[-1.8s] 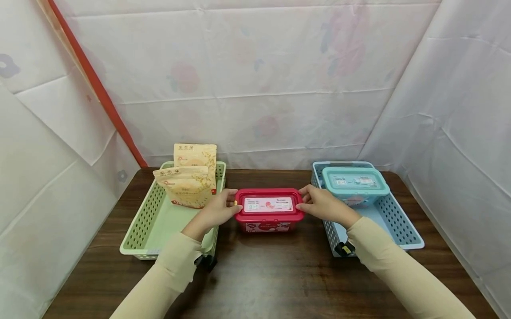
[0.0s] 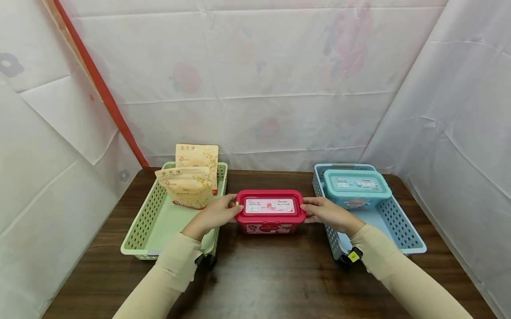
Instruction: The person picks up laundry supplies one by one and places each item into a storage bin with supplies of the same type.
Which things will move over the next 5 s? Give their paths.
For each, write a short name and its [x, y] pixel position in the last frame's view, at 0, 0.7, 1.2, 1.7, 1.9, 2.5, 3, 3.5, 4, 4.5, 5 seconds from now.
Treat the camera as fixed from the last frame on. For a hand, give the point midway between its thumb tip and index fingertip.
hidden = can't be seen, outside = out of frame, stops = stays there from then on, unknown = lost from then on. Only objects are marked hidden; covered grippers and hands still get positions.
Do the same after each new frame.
red laundry pod box: [270, 211] [271, 210] [273, 204] [275, 200] [275, 196] [278, 190] [282, 189] [295, 189] [313, 190] [327, 192] [346, 196]
left hand: [234, 203] [234, 201] [234, 193] [234, 189] [233, 185] [233, 177] [237, 176] [250, 176] [268, 178] [283, 181] [302, 186]
right hand: [293, 204] [295, 203] [299, 196] [302, 192] [304, 189] [309, 182] [312, 180] [326, 181] [344, 182] [357, 185] [378, 188]

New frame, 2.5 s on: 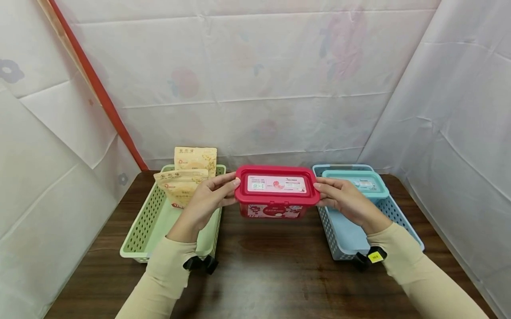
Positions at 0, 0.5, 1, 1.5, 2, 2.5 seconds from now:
red laundry pod box: [276, 191] [280, 189] [293, 189] [311, 190] [325, 191] [344, 195]
left hand: [232, 178] [235, 176] [249, 177] [266, 178] [281, 181] [301, 186]
right hand: [307, 182] [310, 180] [324, 181] [342, 182] [355, 184] [375, 187]

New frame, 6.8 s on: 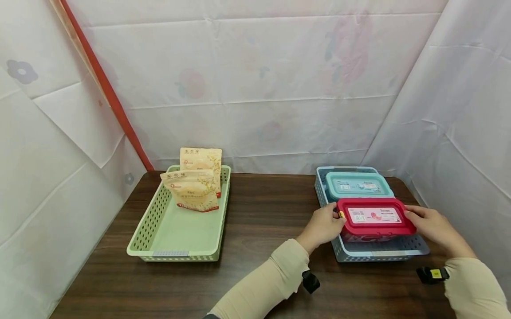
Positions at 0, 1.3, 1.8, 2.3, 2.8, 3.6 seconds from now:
left hand: [336, 212] [334, 209] [333, 209] [327, 205] [316, 199] [281, 184]
right hand: [401, 210] [402, 211] [400, 211] [400, 205] [391, 196] [347, 186]

